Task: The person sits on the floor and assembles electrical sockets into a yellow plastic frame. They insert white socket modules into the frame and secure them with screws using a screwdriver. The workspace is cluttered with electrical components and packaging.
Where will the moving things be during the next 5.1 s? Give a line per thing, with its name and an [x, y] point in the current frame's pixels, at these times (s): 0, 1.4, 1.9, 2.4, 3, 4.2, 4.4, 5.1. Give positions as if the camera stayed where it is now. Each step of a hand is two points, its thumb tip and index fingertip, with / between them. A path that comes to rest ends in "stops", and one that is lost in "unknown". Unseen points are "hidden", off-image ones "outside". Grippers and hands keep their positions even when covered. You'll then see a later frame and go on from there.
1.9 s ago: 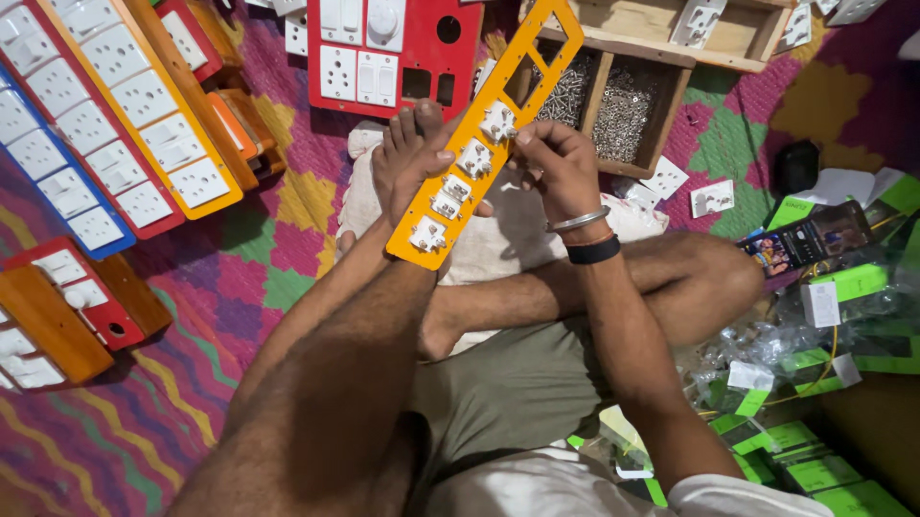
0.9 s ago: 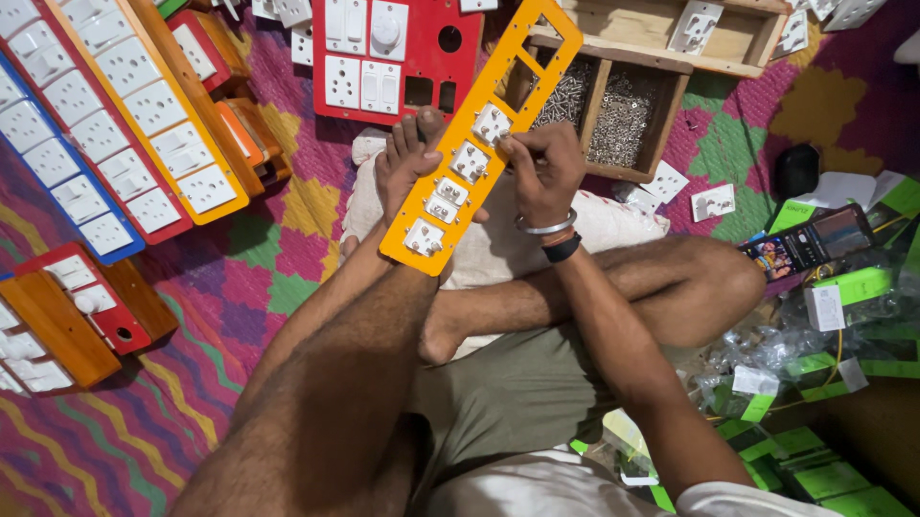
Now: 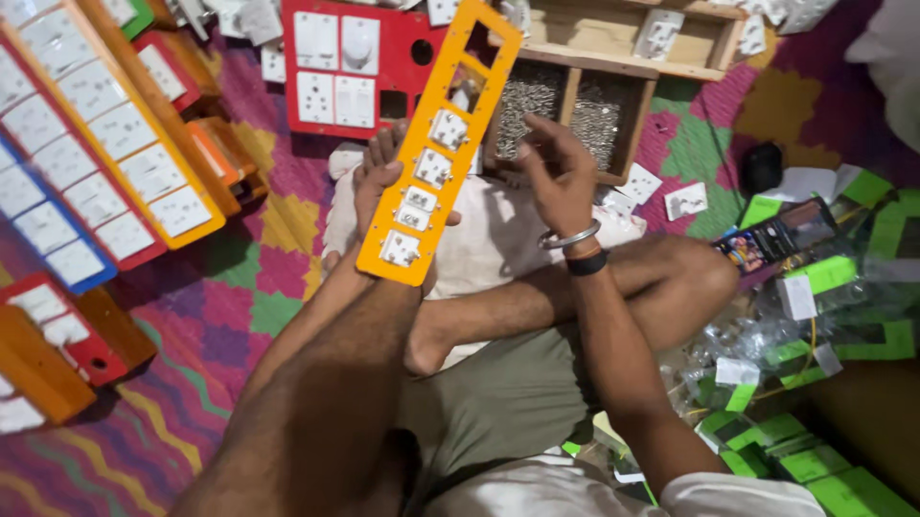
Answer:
yellow switchboard frame with sockets: [440, 146] [454, 169] [466, 168] [461, 171] [460, 174] [465, 180] [464, 179] [471, 177]
left hand: [375, 167]/[402, 134] [446, 204]/[445, 135] [462, 207]/[456, 130] [441, 192]/[464, 138] [442, 194]/[462, 145] [453, 200]/[469, 147] [453, 198]/[471, 147] [457, 205]/[474, 150]
right hand: [532, 146]/[538, 123] [555, 131]/[559, 126] [582, 153]/[589, 147] [586, 141]/[591, 139] [583, 136]/[582, 124] [491, 159]/[493, 150] [485, 163]/[489, 154] [498, 147]/[516, 143]

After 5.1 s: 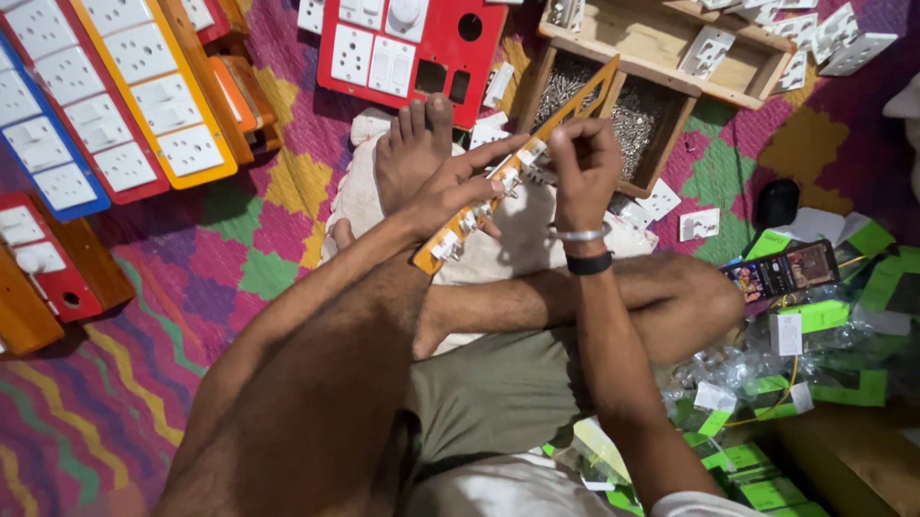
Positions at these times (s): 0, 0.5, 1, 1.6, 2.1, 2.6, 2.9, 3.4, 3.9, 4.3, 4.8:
yellow switchboard frame with sockets: [515, 168] [518, 173] [516, 178] [548, 175] [487, 145] [475, 168] [479, 166] [466, 173] [462, 167] [464, 169] [473, 178]
white switch module: hidden hidden hidden hidden hidden hidden hidden [604, 126] [518, 148] [517, 156] [526, 167]
left hand: [498, 195]/[522, 142] [503, 196]/[527, 145] [504, 201]/[530, 145] [515, 233]/[556, 169] [487, 193]/[466, 98] [476, 211]/[463, 122] [479, 212]/[467, 120] [456, 203]/[459, 117] [456, 197]/[449, 115] [464, 203]/[456, 117] [470, 210]/[465, 128]
right hand: [547, 143]/[566, 143] [550, 146]/[575, 151] [546, 151]/[573, 154] [637, 133]/[613, 165] [626, 129]/[619, 138] [795, 2]/outside outside [614, 152]/[624, 127] [519, 171]/[539, 150] [614, 106]/[623, 103] outside

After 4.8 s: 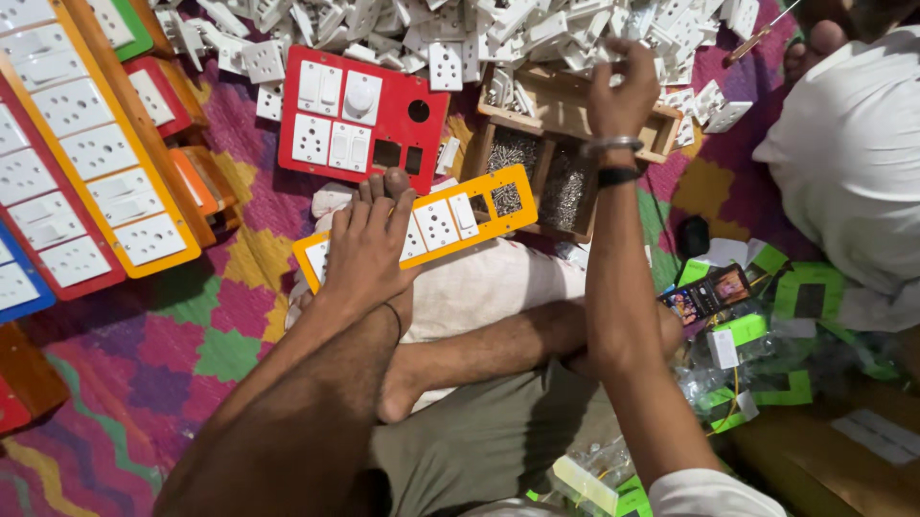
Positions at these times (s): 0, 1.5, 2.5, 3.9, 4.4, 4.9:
yellow switchboard frame with sockets: [418, 230] [400, 226] [391, 222] [396, 212] [409, 200] [412, 203]
white switch module: [463, 215] [444, 207] [431, 201] [439, 187] [451, 175] [456, 179]
white switch module: hidden [460, 200] [447, 192] [455, 176] [468, 165] [471, 169]
left hand: [418, 258]/[406, 188] [405, 256]/[386, 182] [397, 251]/[371, 185] [409, 239]/[381, 159] [419, 239]/[392, 156] [422, 241]/[394, 157]
right hand: [597, 57]/[606, 39] [473, 211]/[479, 206] [505, 194]/[502, 185] [469, 197]/[469, 197] [478, 181]/[474, 190] [481, 178]/[471, 186]

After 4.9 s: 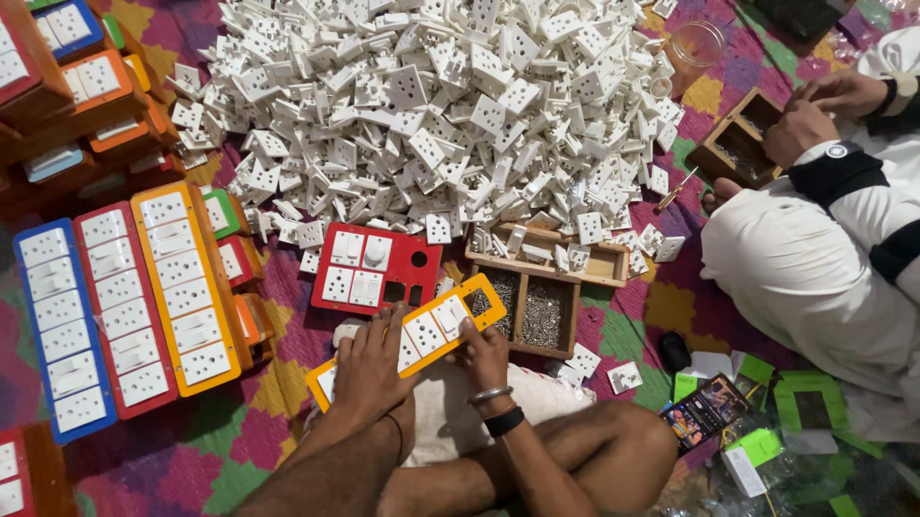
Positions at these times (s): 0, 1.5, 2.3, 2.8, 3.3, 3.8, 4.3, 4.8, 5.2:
yellow switchboard frame with sockets: [410, 343] [407, 340] [402, 342] [399, 349] [395, 346] stops
white switch module: [444, 320] [441, 318] [432, 319] [428, 327] [421, 328] stops
white switch module: [456, 312] [452, 310] [443, 310] [439, 317] [431, 318] stops
left hand: [418, 375]/[395, 306] [425, 358]/[409, 299] [421, 362]/[418, 304] [418, 373]/[408, 313] stops
right hand: [466, 320]/[460, 328] [466, 319]/[460, 329] [459, 319]/[453, 330] [461, 324]/[456, 349] [447, 332]/[444, 344] stops

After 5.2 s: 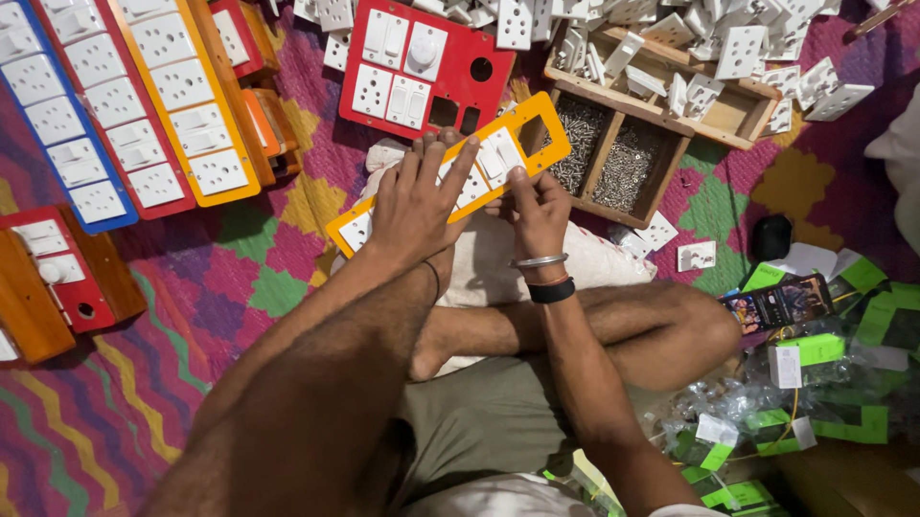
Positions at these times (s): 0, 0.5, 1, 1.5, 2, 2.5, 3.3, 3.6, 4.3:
yellow switchboard frame with sockets: [450, 180] [450, 180] [447, 176] [459, 190] [455, 176] [450, 181] [466, 184] [470, 183] [460, 189]
left hand: [464, 211]/[473, 138] [467, 212]/[470, 139] [464, 211]/[449, 139] [474, 224]/[466, 149] [469, 211]/[470, 143] [467, 211]/[471, 142] [479, 214]/[483, 145] stops
right hand: [521, 171]/[512, 183] [516, 172]/[508, 183] [566, 164]/[562, 148] [573, 167]/[576, 150] [521, 196]/[515, 185] [503, 190]/[504, 185] [495, 183]/[497, 175] [494, 182]/[490, 177] [485, 183]/[480, 178]

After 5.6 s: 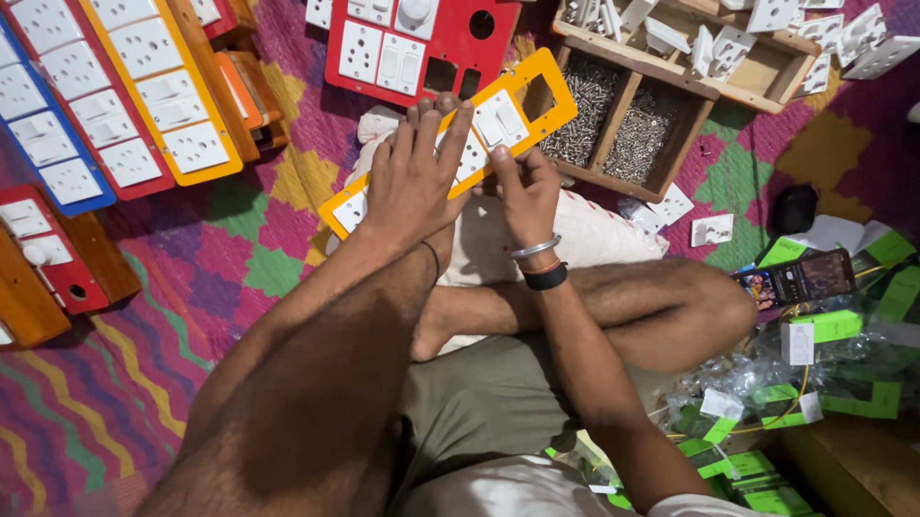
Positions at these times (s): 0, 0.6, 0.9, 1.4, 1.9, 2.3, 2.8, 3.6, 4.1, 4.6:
yellow switchboard frame with sockets: [450, 149] [450, 147] [454, 149] [453, 148] [447, 143] [446, 153] [452, 172] [439, 154] [434, 159] [442, 173]
white switch module: [492, 126] [495, 124] [497, 125] [493, 124] [483, 120] [486, 131] [506, 158] [485, 132] [481, 135] [496, 157]
white switch module: [507, 115] [511, 113] [513, 114] [508, 113] [497, 106] [502, 118] [523, 149] [501, 120] [497, 124] [511, 141]
left hand: [465, 185]/[464, 101] [463, 181]/[467, 101] [468, 183]/[467, 104] [467, 179]/[464, 101] [468, 181]/[452, 97] [469, 186]/[457, 104] [468, 191]/[489, 130] [455, 191]/[460, 110] [449, 186]/[456, 111] [451, 177]/[476, 126]
right hand: [503, 148]/[497, 156] [504, 149]/[501, 148] [505, 147]/[503, 142] [505, 148]/[504, 143] [576, 120]/[585, 110] [587, 119]/[594, 120] [538, 147]/[537, 140] [590, 118]/[599, 104] [587, 122]/[594, 113] [513, 151]/[510, 146]

